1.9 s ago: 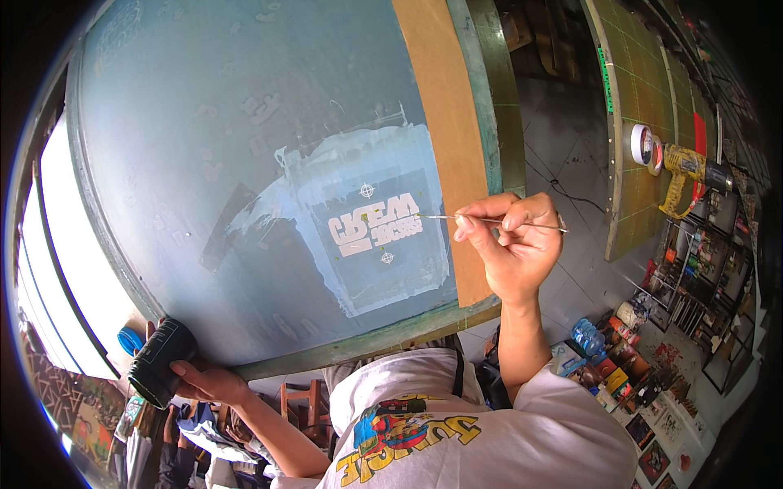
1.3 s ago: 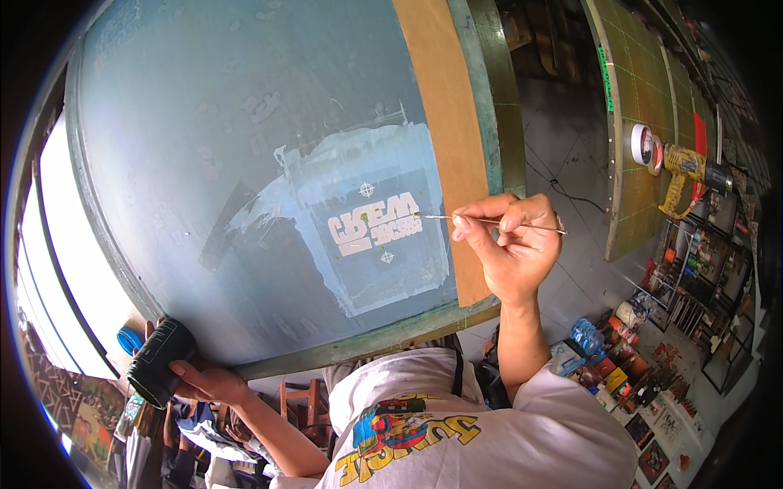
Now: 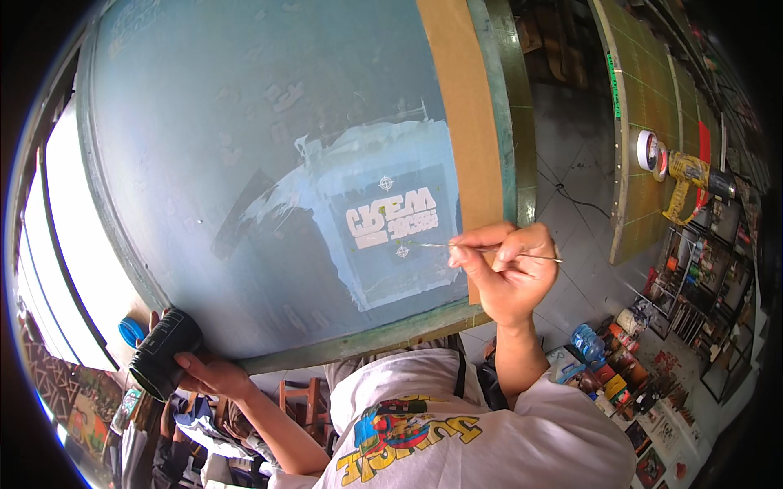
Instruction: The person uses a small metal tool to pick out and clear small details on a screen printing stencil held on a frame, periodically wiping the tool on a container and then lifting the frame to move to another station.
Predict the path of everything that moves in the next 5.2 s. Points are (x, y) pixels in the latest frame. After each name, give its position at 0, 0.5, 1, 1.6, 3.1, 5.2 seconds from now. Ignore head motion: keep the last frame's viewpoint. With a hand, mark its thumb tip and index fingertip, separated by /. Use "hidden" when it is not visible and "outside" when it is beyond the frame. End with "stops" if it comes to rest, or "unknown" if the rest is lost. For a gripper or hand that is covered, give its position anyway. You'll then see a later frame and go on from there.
thin metal pick with ring end: (492, 251) (509, 221) (506, 220) (507, 221) (540, 221) (476, 258)
right hand: (464, 250)/(503, 248) (483, 220)/(520, 223) (483, 221)/(518, 224) (483, 222)/(519, 224) (519, 216)/(556, 224) (446, 256)/(478, 258)

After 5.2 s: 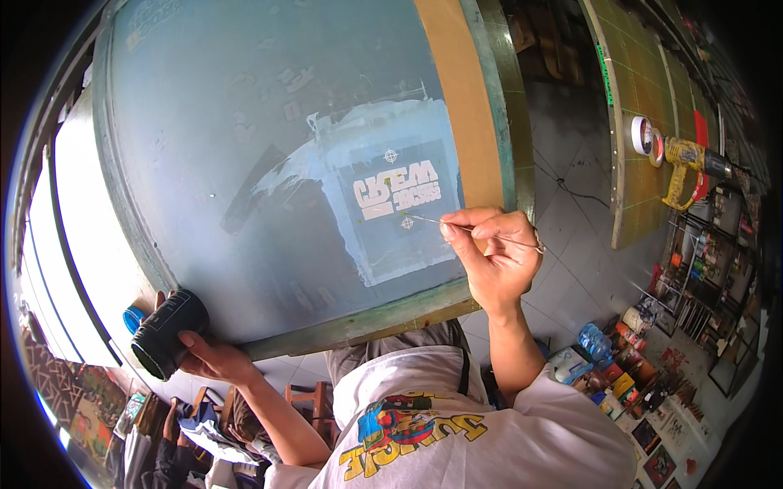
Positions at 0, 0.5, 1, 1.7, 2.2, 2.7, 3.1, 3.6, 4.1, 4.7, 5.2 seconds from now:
thin metal pick with ring end: (477, 231) (477, 244) (488, 267) (485, 266) (485, 267) (528, 296) (469, 375) (477, 377) (482, 373) (410, 379) (380, 367)
black jar: (169, 333) (170, 333) (168, 333) (168, 333) (168, 333) (195, 337) (302, 371) (313, 359) (318, 354) (309, 341) (302, 341)
left hand: (178, 333)/(150, 315) (179, 335)/(155, 312) (177, 332)/(149, 312) (176, 334)/(148, 313) (176, 333)/(150, 315) (223, 330)/(161, 311) (326, 357)/(267, 348) (324, 344)/(284, 336) (327, 341)/(292, 333) (324, 335)/(293, 322) (321, 337)/(295, 321)
right hand: (448, 230)/(478, 230) (447, 244)/(479, 243) (467, 267)/(492, 268) (462, 265)/(488, 269) (464, 265)/(489, 269) (513, 291)/(537, 295) (444, 374)/(481, 374) (453, 373)/(489, 376) (458, 368)/(492, 375) (362, 363)/(377, 371) (351, 354)/(351, 359)

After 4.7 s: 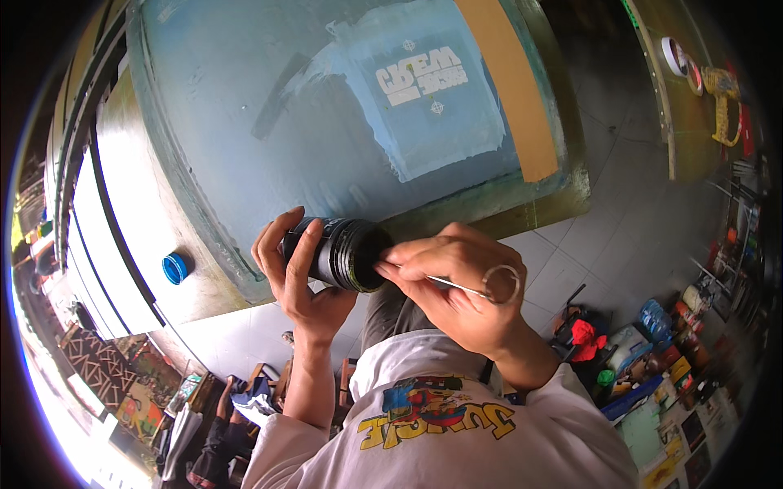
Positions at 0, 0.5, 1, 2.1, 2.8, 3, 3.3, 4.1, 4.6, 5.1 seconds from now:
thin metal pick with ring end: (450, 284) (418, 278) (498, 275) (539, 164) (547, 169) (545, 162) (545, 160) (526, 180) (524, 180) hidden
black jar: (339, 253) (332, 254) (323, 258) (241, 264) stops
left hand: (359, 253)/(319, 222) (356, 255)/(321, 222) (349, 256)/(293, 220) (270, 256)/(208, 244) (275, 252)/(211, 241) (278, 253)/(207, 243) (279, 252)/(209, 242) (279, 251)/(214, 240) stops
right hand: (394, 267)/(408, 266) (385, 266)/(381, 261) (463, 285)/(515, 275) (521, 155)/(548, 166) (528, 158)/(555, 170) (527, 153)/(555, 165) (526, 153)/(553, 164) (502, 173)/(532, 181) (504, 172)/(533, 180) unknown

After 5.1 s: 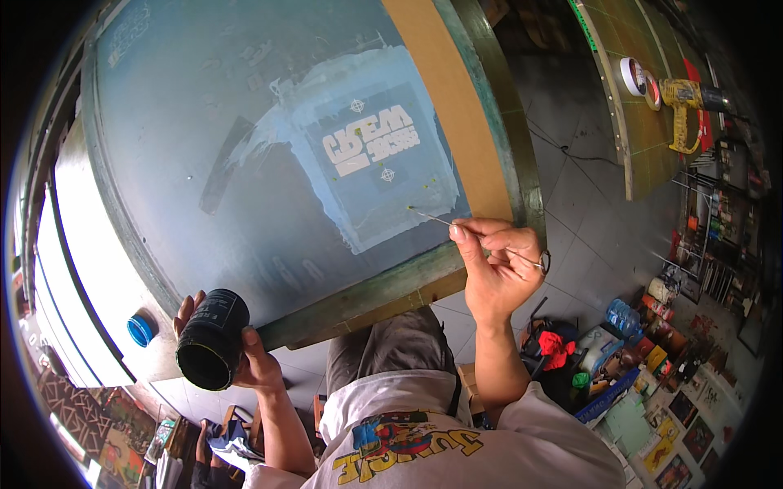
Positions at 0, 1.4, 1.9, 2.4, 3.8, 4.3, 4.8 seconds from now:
thin metal pick with ring end: hidden (499, 222) (494, 220) (492, 221) (528, 177) (513, 140) (504, 146)

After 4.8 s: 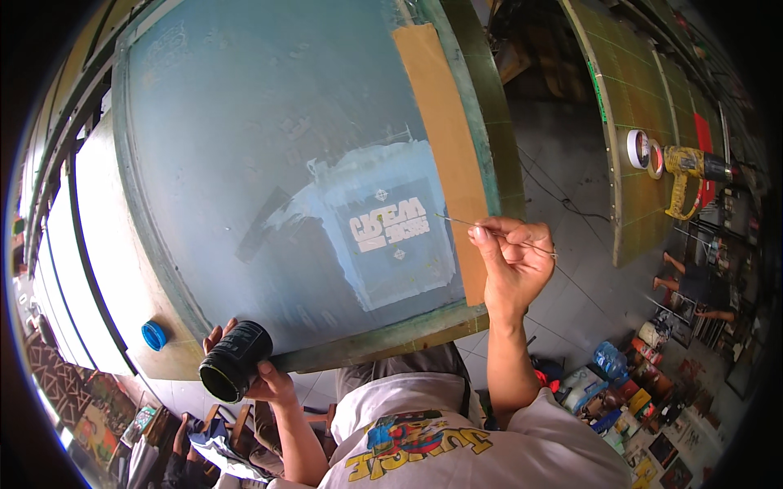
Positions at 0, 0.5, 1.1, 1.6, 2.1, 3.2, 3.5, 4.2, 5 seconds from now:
thin metal pick with ring end: (499, 233) (501, 232) (508, 217) (503, 222) (515, 207) (497, 199) (473, 153) (463, 164) (469, 163)
left hand: (264, 363)/(213, 335) (261, 362)/(209, 339) (264, 366)/(211, 343) (263, 370)/(210, 348) (262, 368)/(211, 345) (256, 374)/(229, 339) (259, 372)/(221, 344) stops
right hand: (479, 232)/(510, 235) (474, 227)/(502, 223) (488, 215)/(513, 209) (485, 219)/(512, 213) (497, 205)/(524, 196) (474, 199)/(507, 184) (450, 162)/(476, 142) (445, 169)/(470, 163) (449, 168)/(476, 160)

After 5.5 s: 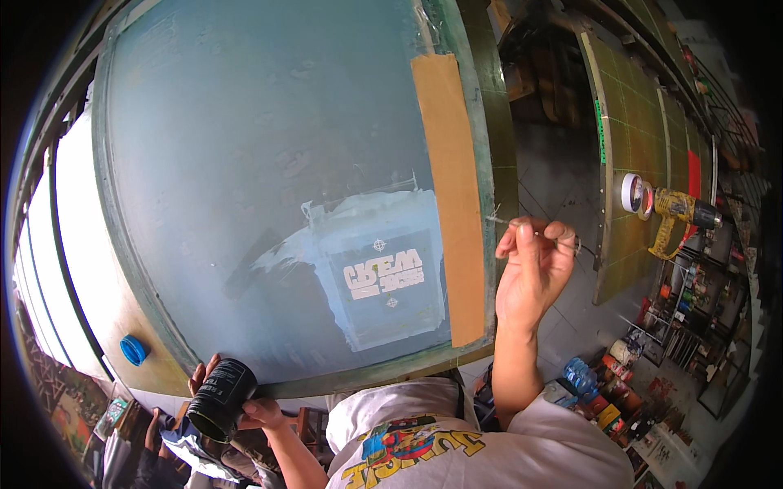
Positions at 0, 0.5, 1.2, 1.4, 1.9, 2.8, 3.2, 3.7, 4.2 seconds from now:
thin metal pick with ring end: (535, 232) (508, 244) (514, 238) (564, 277) (600, 312) (498, 450) (476, 458) (467, 466) (364, 467)
black jar: (221, 399) (220, 398) (219, 397) (211, 383) (159, 407) (110, 363) stops
blue jar lid: (133, 350) (133, 350) (133, 350) (133, 350) (133, 350) (133, 350) (140, 342) (77, 381) (94, 368)
left hand: (243, 406)/(203, 370) (240, 404)/(194, 373) (243, 395)/(193, 368) (230, 377)/(191, 356) (169, 395)/(151, 395) (155, 379)/(116, 392) (156, 345)/(120, 323) (84, 377)/(70, 370) (103, 366)/(100, 377)
right hand: (524, 230)/(548, 226) (494, 240)/(523, 238) (500, 235)/(522, 231) (552, 271)/(568, 266) (605, 312)/(607, 298) (500, 453)/(513, 436) (480, 462)/(493, 447) (472, 466)/(484, 450) (350, 464)/(359, 451)

